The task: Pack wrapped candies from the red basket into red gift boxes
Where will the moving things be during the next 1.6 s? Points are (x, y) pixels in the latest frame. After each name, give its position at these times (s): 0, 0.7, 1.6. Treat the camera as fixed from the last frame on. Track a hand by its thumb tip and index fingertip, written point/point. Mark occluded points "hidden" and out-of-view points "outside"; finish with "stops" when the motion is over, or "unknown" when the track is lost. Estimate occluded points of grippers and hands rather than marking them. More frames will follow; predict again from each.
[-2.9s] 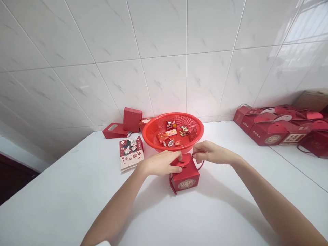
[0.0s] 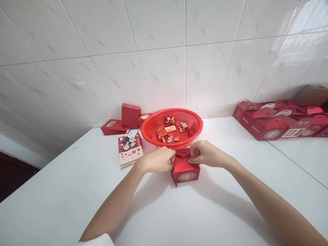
red gift box with cord handles: (186, 169) (198, 164) (200, 166)
left hand: (169, 166)/(170, 165) (184, 155)/(182, 149) (198, 169)/(202, 132)
right hand: (192, 161)/(198, 157) (200, 142)/(204, 146) (202, 144)/(201, 149)

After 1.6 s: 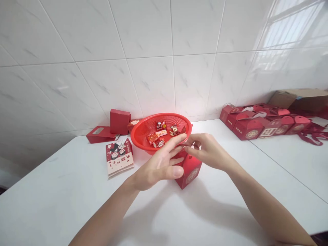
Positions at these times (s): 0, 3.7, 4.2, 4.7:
red gift box with oblong window: (100, 134) (90, 136) (79, 138) (142, 168)
left hand: (183, 171)/(188, 136) (111, 144)/(104, 141) (79, 128)/(73, 132) (132, 150)/(132, 164)
right hand: (189, 148)/(188, 152) (203, 166)/(204, 173) (204, 168)/(204, 176) (199, 173)/(193, 169)

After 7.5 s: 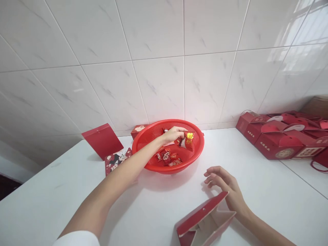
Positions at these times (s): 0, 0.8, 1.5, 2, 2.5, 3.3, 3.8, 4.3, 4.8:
red plastic basket: (168, 146) (168, 146) (168, 146) (170, 148) (171, 146) (177, 141) (177, 138) (180, 137) (180, 144)
large red and gold candy packet: (189, 140) (211, 158) (203, 178) (202, 178) (200, 179) (203, 178) (202, 176) (200, 177) (199, 178)
left hand: (183, 138)/(190, 136) (208, 154)/(214, 150) (176, 171)/(179, 154) (178, 174)/(177, 154) (182, 166)/(184, 149) (187, 159)/(189, 147) (183, 152)/(188, 148) (179, 150)/(184, 138) (177, 150)/(177, 135)
right hand: (211, 173)/(208, 175) (205, 175)/(196, 165) (195, 180)/(191, 176) unknown

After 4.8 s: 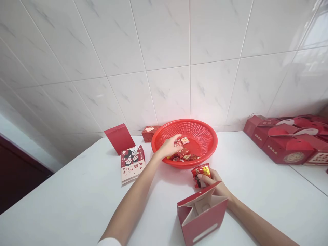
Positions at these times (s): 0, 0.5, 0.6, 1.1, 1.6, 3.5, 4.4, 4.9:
red plastic basket: (184, 143) (179, 142) (177, 141) (174, 140) (173, 143) (175, 140) (179, 137) (179, 139)
large red and gold candy packet: (201, 175) (201, 176) (201, 174) (199, 174) (197, 176) (195, 178) stops
left hand: (182, 148)/(182, 135) (184, 166)/(184, 148) (184, 163)/(183, 147) (184, 160)/(181, 147) (181, 162)/(177, 151) (182, 158)/(178, 149) (184, 157)/(181, 147) (184, 157)/(181, 148)
right hand: (197, 174)/(197, 174) (196, 174)/(196, 174) (197, 174)/(196, 172) (196, 171)/(195, 173) (192, 177)/(194, 163) (202, 134)/(203, 133) (206, 126)/(205, 123) (204, 141)/(203, 140)

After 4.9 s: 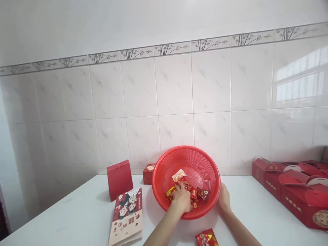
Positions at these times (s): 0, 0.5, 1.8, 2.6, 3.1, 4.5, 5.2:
red plastic basket: (186, 182) (186, 180) (190, 188) (190, 188) (190, 188) (190, 188) (188, 187)
large red and gold candy packet: (207, 239) (207, 239) (223, 232) (221, 242) stops
left hand: (192, 209)/(188, 195) (192, 206)/(190, 191) (201, 199)/(202, 197) (219, 243)/outside outside/(214, 236) (187, 215)/(189, 209) (185, 221)/(188, 215)
right hand: (214, 186)/(212, 185) (208, 208)/(205, 208) (225, 229)/(217, 216) (221, 230)/(222, 232) (224, 224)/(229, 232) outside/(217, 245) outside

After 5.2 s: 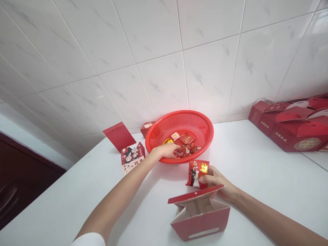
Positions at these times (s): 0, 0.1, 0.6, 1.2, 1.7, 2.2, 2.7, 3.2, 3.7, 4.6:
red plastic basket: (179, 137) (177, 136) (179, 137) (178, 137) (177, 134) (178, 131) stops
large red and gold candy packet: (198, 174) (197, 173) (196, 174) (193, 175) (189, 176) stops
left hand: (176, 159)/(179, 156) (176, 160)/(179, 155) (178, 152)/(182, 142) (175, 145)/(183, 134) (178, 145)/(182, 135) (178, 146)/(185, 138) (182, 153)/(186, 139) (178, 152)/(187, 140) (177, 150)/(189, 142) (180, 152)/(189, 143)
right hand: (199, 181)/(198, 179) (199, 181)/(196, 177) (197, 181)/(192, 174) (194, 181)/(191, 174) (190, 184)/(187, 176) stops

